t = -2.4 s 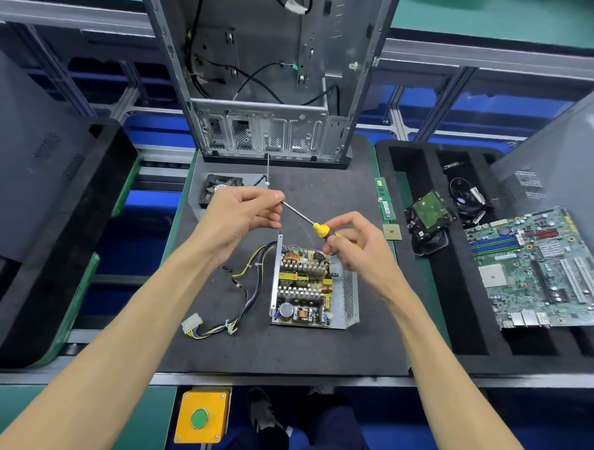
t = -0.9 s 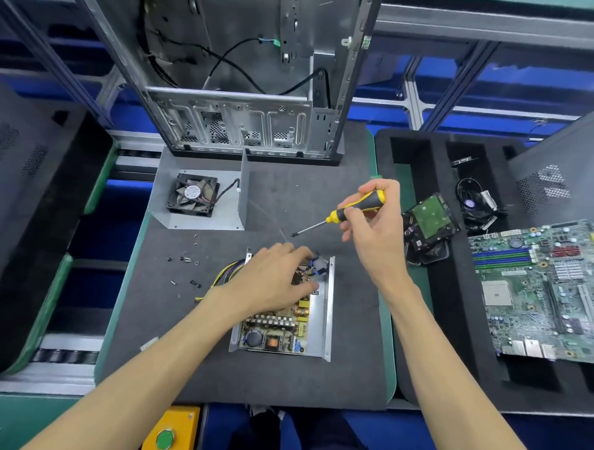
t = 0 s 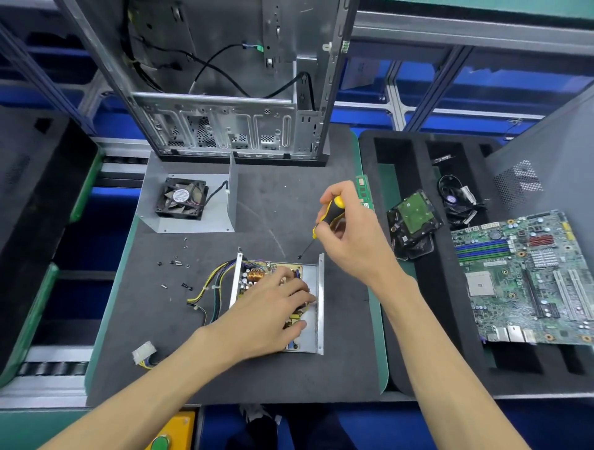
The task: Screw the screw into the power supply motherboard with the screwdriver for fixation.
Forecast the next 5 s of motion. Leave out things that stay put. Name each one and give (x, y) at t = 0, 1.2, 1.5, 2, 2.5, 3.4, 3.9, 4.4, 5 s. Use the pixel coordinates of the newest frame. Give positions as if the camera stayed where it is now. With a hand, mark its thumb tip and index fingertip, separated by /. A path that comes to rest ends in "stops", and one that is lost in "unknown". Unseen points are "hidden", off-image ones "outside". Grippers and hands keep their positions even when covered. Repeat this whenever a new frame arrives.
yellow and black screwdriver: (326, 220) (309, 238) (297, 240) (311, 245) (312, 245) (307, 239) (308, 241) (310, 246) (311, 239)
left hand: (308, 318)/(316, 296) (300, 323)/(312, 298) (292, 312)/(309, 288) (296, 312)/(308, 295) (297, 244)/(313, 218) (312, 241)/(304, 240) (314, 250)/(313, 233) (311, 238)/(304, 235) (322, 244)/(308, 227)
right hand: (320, 224)/(322, 205) (302, 245)/(300, 234) (282, 247)/(302, 241) (313, 253)/(300, 249) (306, 254)/(297, 252) (296, 256)/(305, 258) (299, 255)/(304, 249) (296, 258)/(304, 257) (305, 251)/(306, 255)

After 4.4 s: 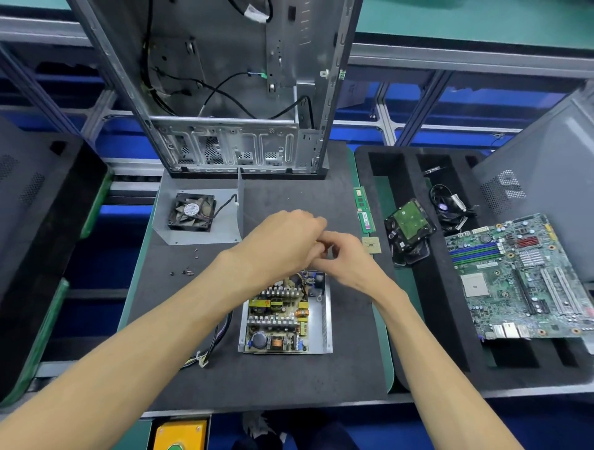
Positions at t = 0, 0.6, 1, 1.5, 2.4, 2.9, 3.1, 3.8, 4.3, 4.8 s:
yellow and black screwdriver: (316, 251) (317, 244) (316, 244) (278, 238) (210, 229) (196, 245) (198, 245) (242, 232) (295, 234) (305, 234)
small screw: hidden hidden hidden hidden hidden hidden hidden (193, 209) (250, 211) (260, 197)
left hand: (318, 243)/(311, 240) (328, 248)/(314, 233) (329, 249)/(312, 233) (317, 237)/(300, 230) (148, 269)/(158, 268) (177, 269)/(178, 268) (179, 271)/(181, 273) (191, 215)/(195, 208) (246, 207)/(251, 210) (263, 207)/(270, 202)
right hand: (304, 262)/(311, 261) (312, 255)/(313, 259) (306, 261)/(306, 260) (305, 261)/(310, 263) (213, 236)/(220, 232) (200, 244)/(195, 245) (205, 245)/(196, 244) (248, 234)/(240, 233) (300, 238)/(294, 235) (309, 243)/(306, 234)

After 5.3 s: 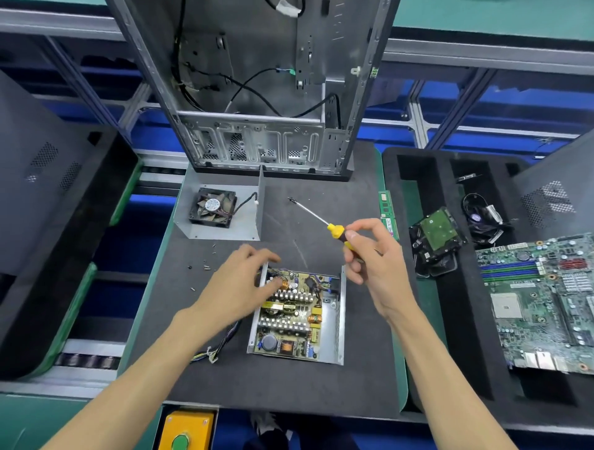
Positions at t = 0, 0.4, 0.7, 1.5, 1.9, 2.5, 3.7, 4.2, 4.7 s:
yellow and black screwdriver: (337, 231) (326, 234) (328, 227) (328, 231) (327, 231) (325, 231) (306, 238) (313, 233) (315, 232)
small screw: (291, 199) (274, 242) (278, 236) (287, 248) (286, 249) (287, 248) (274, 264) (277, 254) (277, 250)
left hand: (282, 279)/(279, 261) (269, 270)/(278, 250) (275, 273)/(265, 257) (254, 271)/(270, 280) (254, 269)/(278, 279) (257, 260)/(272, 272) (263, 259)/(274, 266) (274, 262)/(275, 265) (271, 258)/(275, 257)
right hand: (347, 236)/(345, 235) (333, 234)/(328, 227) (339, 222)/(330, 220) (335, 222)/(329, 229) (335, 223)/(329, 229) (332, 221)/(325, 229) (308, 233)/(305, 233) (315, 227)/(312, 227) (320, 228)/(315, 226)

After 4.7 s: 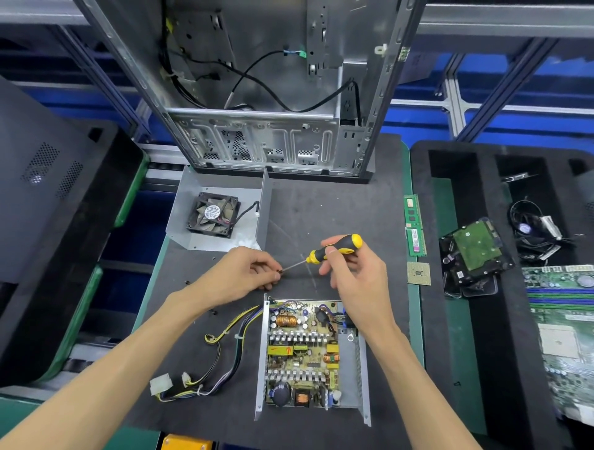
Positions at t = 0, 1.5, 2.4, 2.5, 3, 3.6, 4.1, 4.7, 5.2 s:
yellow and black screwdriver: (324, 254) (321, 252) (330, 251) (334, 250) (293, 268) (284, 274) (278, 281) (272, 286) (275, 295)
small screw: (280, 271) (274, 256) (277, 257) (283, 267) (273, 300) hidden hidden hidden hidden
left hand: (275, 276)/(279, 276) (275, 258)/(289, 262) (263, 248)/(279, 260) (259, 259)/(269, 269) (260, 298)/(269, 312) (260, 299)/(269, 311) (265, 259)/(260, 263) (293, 290)/(267, 274) (269, 288)/(277, 289)
right hand: (329, 249)/(323, 247) (330, 250)/(324, 244) (343, 247)/(334, 243) (341, 244)/(334, 242) (290, 268)/(288, 268) (281, 277)/(279, 277) (256, 286)/(286, 278) (267, 296)/(282, 290) (262, 300)/(271, 293)

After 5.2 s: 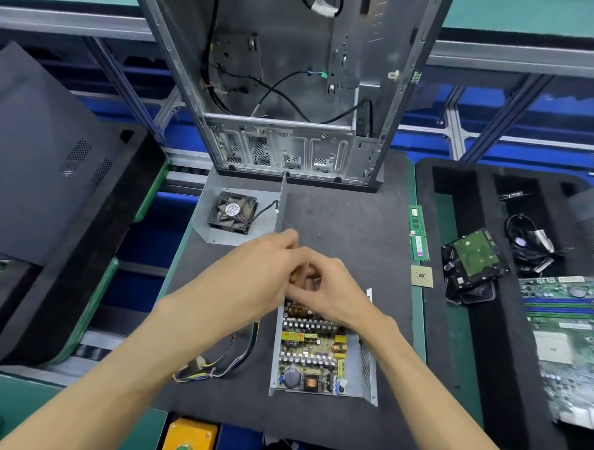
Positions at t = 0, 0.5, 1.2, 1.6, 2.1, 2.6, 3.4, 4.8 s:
yellow and black screwdriver: (294, 278) (294, 280) (296, 273) (299, 271) (376, 280) (362, 246) (313, 250) (356, 313)
open power supply with circuit board and cables: (324, 343) (324, 343) (324, 343) (324, 343) (326, 344) (325, 311) stops
small screw: hidden hidden hidden hidden hidden hidden (206, 295) (287, 320)
left hand: (290, 270)/(296, 272) (291, 276)/(301, 276) (308, 271)/(297, 265) (315, 277)/(303, 264) (293, 325)/(272, 318) (292, 278)/(274, 287) (203, 276)/(201, 278) (279, 315)/(287, 305)
right hand: (281, 283)/(290, 277) (287, 282)/(291, 283) (290, 287)/(288, 280) (299, 282)/(295, 280) (379, 277)/(373, 271) (373, 242)/(365, 235) (327, 237)/(312, 239) (376, 308)/(359, 303)

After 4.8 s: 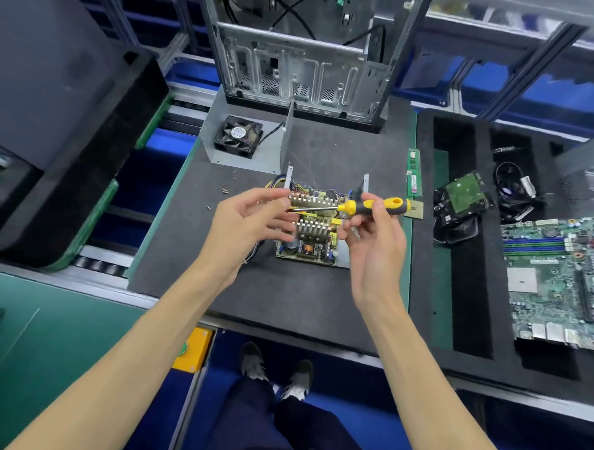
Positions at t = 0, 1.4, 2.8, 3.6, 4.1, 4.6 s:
yellow and black screwdriver: (355, 207) (298, 231) (284, 218) (291, 217) (284, 222) (275, 227)
left hand: (284, 202)/(291, 197) (249, 238)/(273, 228) (293, 220)/(294, 216) (301, 223)/(276, 215) (270, 227)/(292, 226) (291, 235)/(284, 223)
right hand: (373, 201)/(358, 198) (277, 235)/(302, 240) (275, 235)/(285, 229) (278, 235)/(299, 228) (274, 236)/(285, 231) (275, 241)/(277, 233)

